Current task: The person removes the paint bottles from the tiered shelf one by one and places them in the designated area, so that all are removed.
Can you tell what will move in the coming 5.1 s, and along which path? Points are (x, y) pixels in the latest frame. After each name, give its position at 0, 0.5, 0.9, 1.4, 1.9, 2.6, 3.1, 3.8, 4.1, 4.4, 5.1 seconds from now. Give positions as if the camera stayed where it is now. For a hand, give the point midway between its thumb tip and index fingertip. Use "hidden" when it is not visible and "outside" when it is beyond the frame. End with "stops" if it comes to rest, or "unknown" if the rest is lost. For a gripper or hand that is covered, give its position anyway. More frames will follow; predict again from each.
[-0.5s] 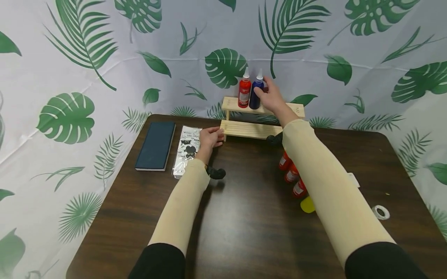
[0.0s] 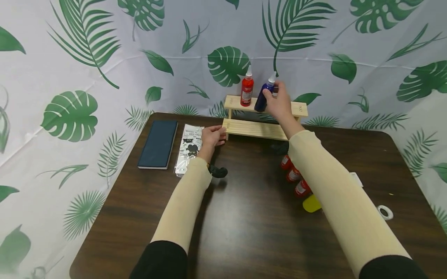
blue paint bottle: (265, 96) (275, 127) (273, 158) stops
red paint bottle: (247, 89) (247, 89) (247, 89) (247, 89) (247, 89) (247, 89) (246, 89) (249, 100) (267, 136) (280, 166) (278, 174)
right hand: (270, 85) (279, 118) (275, 149) (274, 152) (278, 146) (259, 89) (248, 82) (253, 89) (274, 125) (287, 160) (283, 170)

